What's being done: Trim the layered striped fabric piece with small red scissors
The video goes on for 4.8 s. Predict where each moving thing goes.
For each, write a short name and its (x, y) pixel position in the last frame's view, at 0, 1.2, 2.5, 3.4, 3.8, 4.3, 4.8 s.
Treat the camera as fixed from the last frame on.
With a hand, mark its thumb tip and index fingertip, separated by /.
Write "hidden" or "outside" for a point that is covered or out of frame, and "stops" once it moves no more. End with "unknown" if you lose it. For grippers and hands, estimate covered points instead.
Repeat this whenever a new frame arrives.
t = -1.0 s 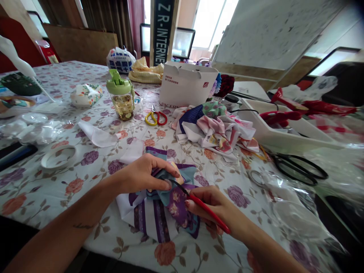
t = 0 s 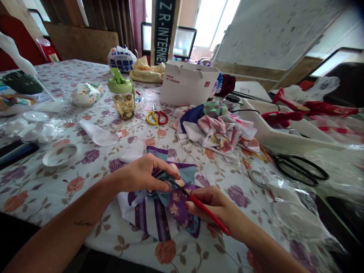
small red-handled scissors: (202, 207) (209, 196) (205, 198) stops
layered purple and blue striped fabric: (162, 198) (162, 187) (163, 194) stops
left hand: (172, 192)/(183, 182) (167, 154)/(167, 147) (179, 173)/(179, 162) (179, 174)/(177, 165) (178, 176)/(177, 166) stops
right hand: (181, 208)/(203, 216) (192, 188)/(209, 205) (185, 198)/(205, 209) (185, 197)/(204, 208) (184, 197)/(200, 209) (185, 198)/(201, 211) (186, 194)/(203, 210)

